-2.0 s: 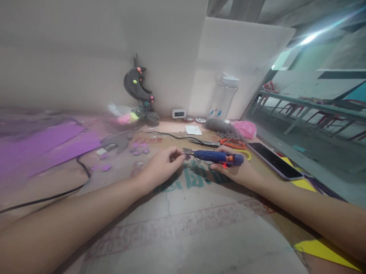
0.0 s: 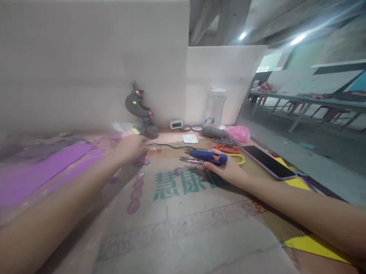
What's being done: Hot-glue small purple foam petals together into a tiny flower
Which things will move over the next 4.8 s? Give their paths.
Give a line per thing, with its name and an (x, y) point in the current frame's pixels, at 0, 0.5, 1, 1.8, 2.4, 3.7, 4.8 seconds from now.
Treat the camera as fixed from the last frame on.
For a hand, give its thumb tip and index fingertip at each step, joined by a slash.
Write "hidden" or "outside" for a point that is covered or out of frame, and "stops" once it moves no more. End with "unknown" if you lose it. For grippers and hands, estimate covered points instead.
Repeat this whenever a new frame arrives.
blue hot glue gun: (207, 157) (207, 157) (203, 158) (197, 155) (189, 154) (183, 157) (188, 156)
long translucent glue stick: hidden hidden (170, 97) (230, 206) (235, 220) (238, 219) (239, 224)
right hand: (204, 164)/(204, 159) (203, 164)/(202, 157) (199, 164)/(198, 158) (195, 164)/(193, 158) (189, 164)/(187, 152) (188, 167)/(182, 151) (194, 167)/(184, 151)

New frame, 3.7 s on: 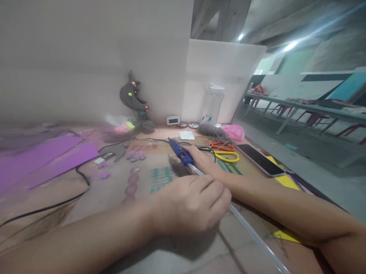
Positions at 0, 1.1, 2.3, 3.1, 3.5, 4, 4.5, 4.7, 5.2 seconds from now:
blue hot glue gun: (181, 153) (187, 153) (187, 142) (207, 137) (208, 149) (205, 154) (205, 155) (207, 156) (205, 159)
long translucent glue stick: (236, 213) (236, 219) (265, 179) (267, 153) (260, 163) (263, 168) (267, 170) (266, 170) (264, 171)
tiny purple foam flower: (174, 168) (174, 168) (174, 168) (174, 168) (170, 168) (174, 167) (175, 161) (173, 159) (176, 160)
left hand: (220, 205)/(223, 198) (227, 221)/(234, 205) (217, 202)/(219, 197) (171, 163)/(170, 159) (173, 171)/(170, 170) (173, 168)/(175, 169) (173, 162)/(173, 166) (172, 159)/(169, 165) (173, 163)/(172, 166)
right hand: (185, 163)/(179, 148) (191, 164)/(182, 147) (188, 150)/(186, 154) (200, 142)/(203, 152) (202, 152)/(201, 162) (200, 160)/(198, 165) (199, 161)/(200, 165) (199, 163)/(198, 166) (198, 167)/(201, 165)

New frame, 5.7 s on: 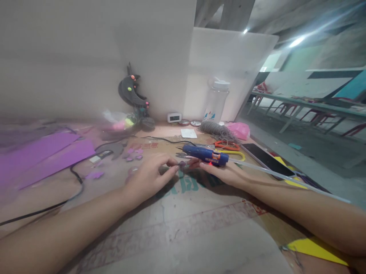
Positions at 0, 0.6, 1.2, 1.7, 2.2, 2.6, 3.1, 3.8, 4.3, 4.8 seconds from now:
long translucent glue stick: (280, 175) (281, 176) (285, 180) (280, 176) (277, 176) (276, 175) (276, 174) (276, 174) (276, 174) (284, 186)
tiny purple foam flower: (182, 165) (183, 166) (179, 161) (177, 159) (177, 159) (177, 160) (177, 160) (177, 160) (177, 159) (179, 162)
right hand: (200, 163)/(191, 162) (196, 165)/(191, 174) (200, 161)/(197, 161) (201, 163)/(201, 167) (199, 169)/(204, 172) (198, 169)/(203, 170) (199, 169)/(203, 168) (199, 168)/(200, 167) (198, 167)/(201, 167) (198, 162)/(198, 155)

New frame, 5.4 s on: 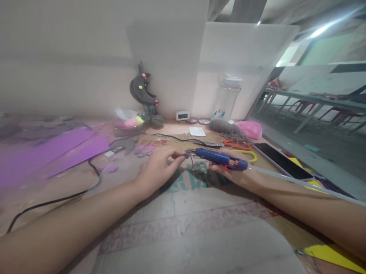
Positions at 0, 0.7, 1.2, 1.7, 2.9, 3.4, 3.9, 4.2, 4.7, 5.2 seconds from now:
blue hot glue gun: (220, 158) (218, 161) (218, 160) hidden (217, 159) (224, 138) (205, 117) (202, 124) stops
long translucent glue stick: (302, 183) (300, 184) (300, 183) hidden (300, 183) (300, 157) (274, 113) (254, 112) stops

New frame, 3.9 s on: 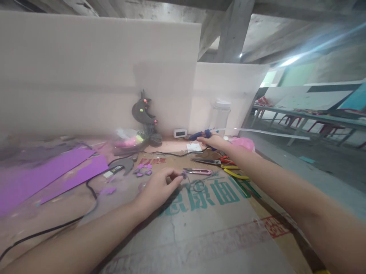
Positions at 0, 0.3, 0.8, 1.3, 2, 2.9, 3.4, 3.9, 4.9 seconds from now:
blue hot glue gun: (200, 135) (199, 141) (199, 143) stops
long translucent glue stick: (260, 132) (244, 131) stops
left hand: (181, 177)/(180, 181) (182, 177)/(181, 182) (183, 177)/(181, 182) (183, 175)/(182, 180) (186, 181)/(185, 184) (186, 181)/(188, 182) (185, 181)/(187, 183) (186, 185)/(187, 184) (183, 180)/(187, 178)
right hand: (198, 139)/(201, 142) (198, 144)/(201, 146) (205, 151)/(208, 151) (190, 177)/(196, 173) (190, 178)/(188, 177) (189, 181)/(191, 182) (189, 182)/(191, 183) (189, 182)/(191, 182) (191, 177)/(194, 178)

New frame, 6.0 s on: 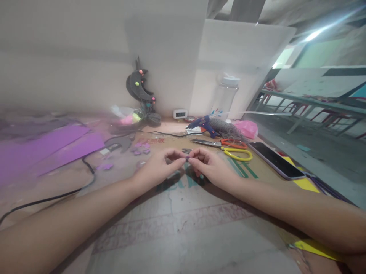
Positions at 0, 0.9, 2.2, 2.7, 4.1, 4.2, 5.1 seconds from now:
left hand: (185, 160)/(186, 160) (184, 160)/(189, 153) (184, 160)/(183, 158) (186, 159)/(185, 162) stops
right hand: (188, 160)/(190, 160) (190, 156)/(192, 159) (192, 154)/(193, 157) (187, 158)/(188, 160) (196, 159)/(192, 159) (196, 159)/(190, 159) (193, 160)/(192, 152)

